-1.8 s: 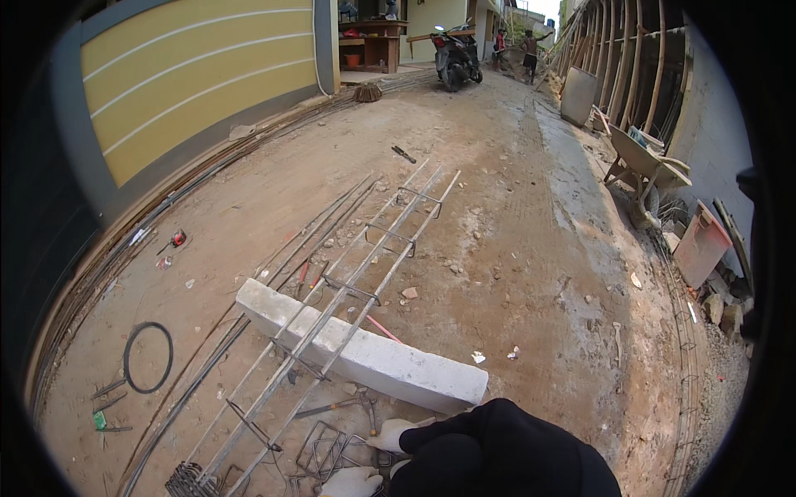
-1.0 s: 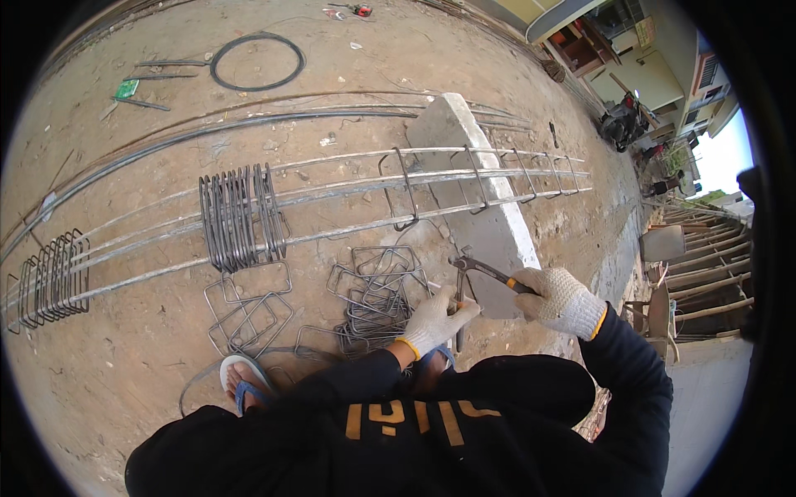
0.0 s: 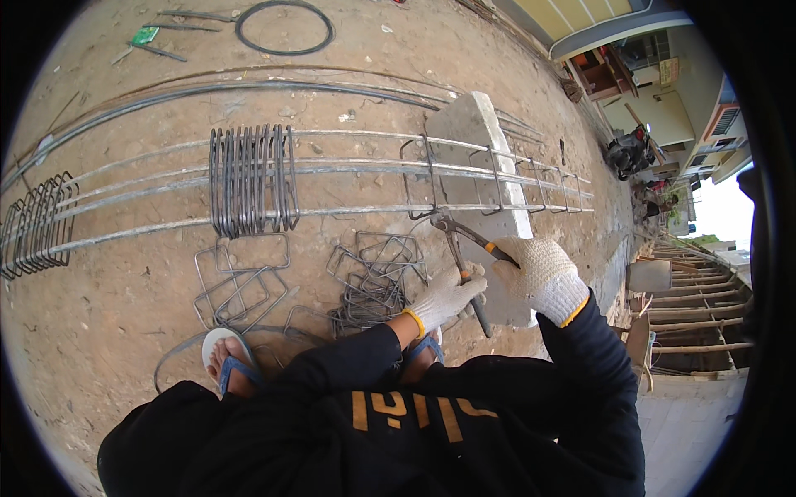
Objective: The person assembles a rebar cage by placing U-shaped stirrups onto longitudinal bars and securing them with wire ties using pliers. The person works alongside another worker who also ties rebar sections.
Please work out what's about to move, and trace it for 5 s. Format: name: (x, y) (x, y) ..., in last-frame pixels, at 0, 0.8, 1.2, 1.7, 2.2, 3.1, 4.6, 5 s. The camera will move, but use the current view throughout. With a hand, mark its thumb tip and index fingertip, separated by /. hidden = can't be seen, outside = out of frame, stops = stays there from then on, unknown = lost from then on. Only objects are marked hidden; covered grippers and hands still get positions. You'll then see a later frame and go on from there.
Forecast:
left hand: (484, 280)/(480, 282) (487, 284)/(480, 290) (426, 235)/(417, 240) (439, 241)/(441, 238) (415, 235)/(416, 215) (406, 228)/(397, 217) (467, 218)/(472, 224) (463, 212)/(471, 223)
right hand: (500, 267)/(502, 254) (487, 297)/(477, 265) (498, 311)/(476, 261) (507, 300)/(482, 260) (461, 310)/(458, 305) (473, 314)/(472, 314) (473, 306)/(483, 293) (474, 313)/(490, 296)

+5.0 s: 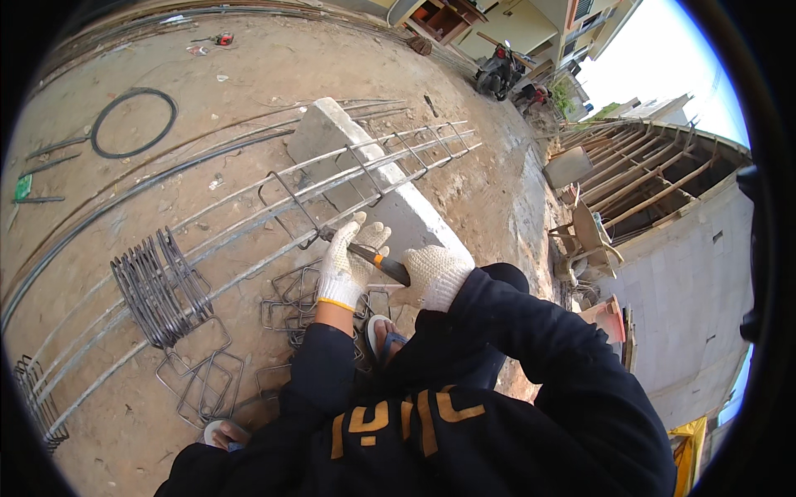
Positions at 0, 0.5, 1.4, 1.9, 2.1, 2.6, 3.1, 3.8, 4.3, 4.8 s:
pliers with orange and black handles: (371, 256) (378, 263) (395, 275) (382, 271) (377, 271) (377, 260) stops
tight bundle of steel stirrups: (162, 287) (162, 287) (162, 287) (162, 287) (162, 287) (162, 287) (168, 295) (157, 304) (159, 305) (135, 329)
left hand: (348, 218)/(360, 222) (368, 232)/(364, 237) (360, 307)/(350, 309) (303, 302)/(298, 297) (296, 303)/(290, 302) (286, 343)/(279, 340) (178, 336)/(170, 219) (216, 319)/(176, 216) (211, 314)/(169, 220) (152, 348)/(110, 255)
right hand: (402, 299)/(409, 276) (408, 293)/(411, 282) (394, 293)/(395, 293) (385, 288)/(387, 288) (385, 291)/(387, 285) (373, 289)/(372, 286) (371, 290)/(368, 287) (372, 288)/(366, 278) (376, 290)/(368, 282) (386, 291)/(381, 288)

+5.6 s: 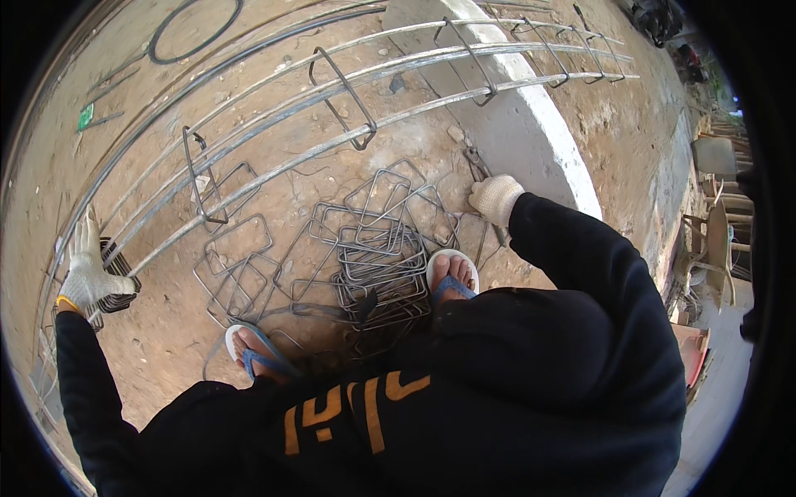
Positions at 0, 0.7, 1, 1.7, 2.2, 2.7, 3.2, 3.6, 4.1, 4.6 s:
single rectangular steel stirrup: (204, 175) (204, 175) (204, 175) (204, 175) (202, 179) (203, 178) (225, 166) (215, 168) stops
thin pink measuring stick: hidden hidden hidden (340, 176) (301, 168) (294, 167) (293, 166) (378, 228) (470, 244) (470, 244)
left hand: (124, 292)/(87, 213) (127, 248)/(80, 188) (150, 225)/(131, 185) (297, 225)/(287, 215) (221, 242)/(186, 138) (222, 241)/(188, 124) (244, 219)/(210, 109) (233, 237)/(199, 106) (336, 271)/(350, 234) (443, 204)/(431, 179)
right hand: (485, 208)/(484, 204) (459, 191)/(462, 188) (449, 192)/(450, 185) (342, 221)/(296, 192) (341, 181)/(300, 152) (337, 180)/(303, 149) (345, 183)/(303, 150) (400, 238)/(395, 226) (442, 176)/(454, 191) (452, 162)/(447, 164)

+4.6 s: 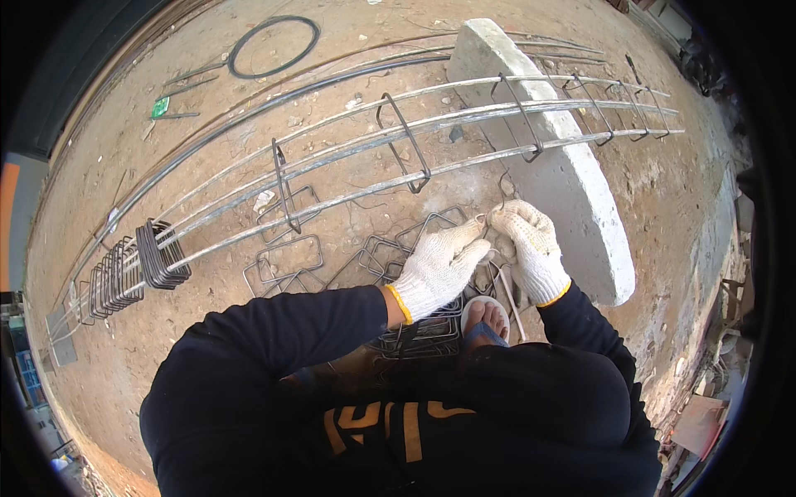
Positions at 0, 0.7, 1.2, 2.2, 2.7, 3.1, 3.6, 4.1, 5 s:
thin piece of tie wire: (488, 225) (303, 285) (328, 311) (287, 207) (290, 209) (302, 209) (303, 209) (303, 210) (329, 216)
left hand: (483, 252)/(476, 227) (318, 313)/(321, 312) (306, 325)/(316, 314) (297, 229)/(305, 227) (316, 230)/(317, 224) (318, 222)/(321, 223) stops
right hand: (496, 213)/(491, 215) (311, 281)/(287, 268) (357, 311)/(341, 297) (293, 173)/(264, 178) (302, 184)/(303, 180) (308, 185)/(306, 179) (308, 198)/(301, 184) (301, 194)/(294, 184) (366, 228)/(347, 214)

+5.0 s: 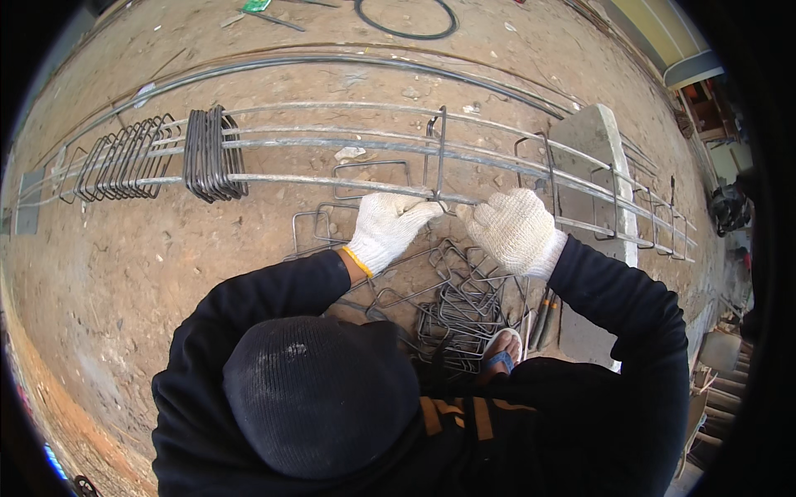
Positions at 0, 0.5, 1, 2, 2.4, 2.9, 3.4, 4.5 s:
left hand: (439, 209)/(428, 213) (440, 211)/(434, 208) (441, 206)/(429, 211) (435, 210)/(424, 212) (421, 213)/(410, 216) (400, 228)/(412, 244) (433, 212)/(448, 213) (425, 206)/(429, 220)
right hand: (482, 237)/(467, 215) (475, 241)/(467, 218) (460, 203)/(460, 176) (452, 218)/(455, 209) (447, 225)/(451, 214) (439, 223)/(443, 218) (464, 197)/(441, 178) (438, 260)/(435, 248)

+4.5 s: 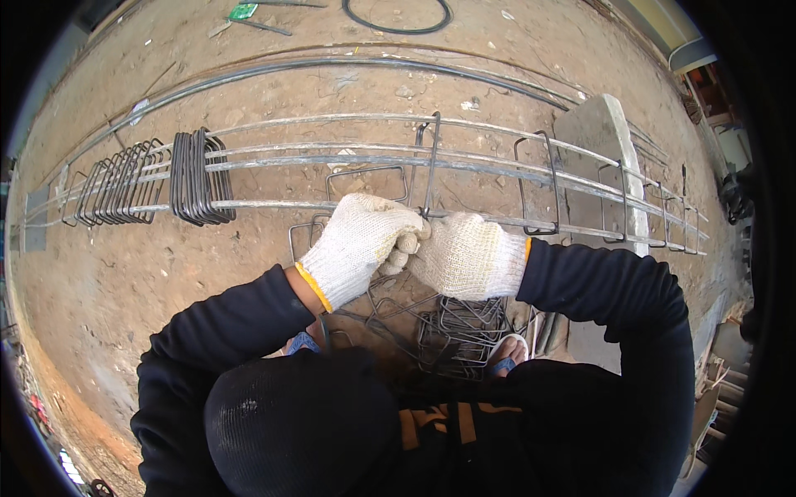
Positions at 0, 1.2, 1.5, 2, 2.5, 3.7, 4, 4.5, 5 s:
pliers with orange and black handles: (549, 323) (549, 323) (566, 304) (475, 372) (205, 232) (309, 238) (299, 236) (283, 218) (354, 237)
thin piece of tie wire: (424, 220) (424, 220) (424, 224) (424, 224) (424, 224) (420, 221) (400, 216) (425, 221) (450, 229)
left hand: (414, 222)/(419, 235) (415, 226)/(404, 244) (351, 231)/(359, 262) (380, 353)/(387, 315) (466, 340)/(463, 342) (485, 363)/(491, 376) (481, 357)/(469, 380) (466, 288)/(505, 268) (516, 262)/(541, 261)
right hand: (433, 273)/(430, 260) (544, 329)/(557, 327) (545, 320)/(554, 321) (586, 368)/(586, 352) (500, 346)/(517, 317) (475, 383)/(514, 341) (462, 399)/(469, 376) (464, 408)/(474, 406) (489, 387)/(542, 339)

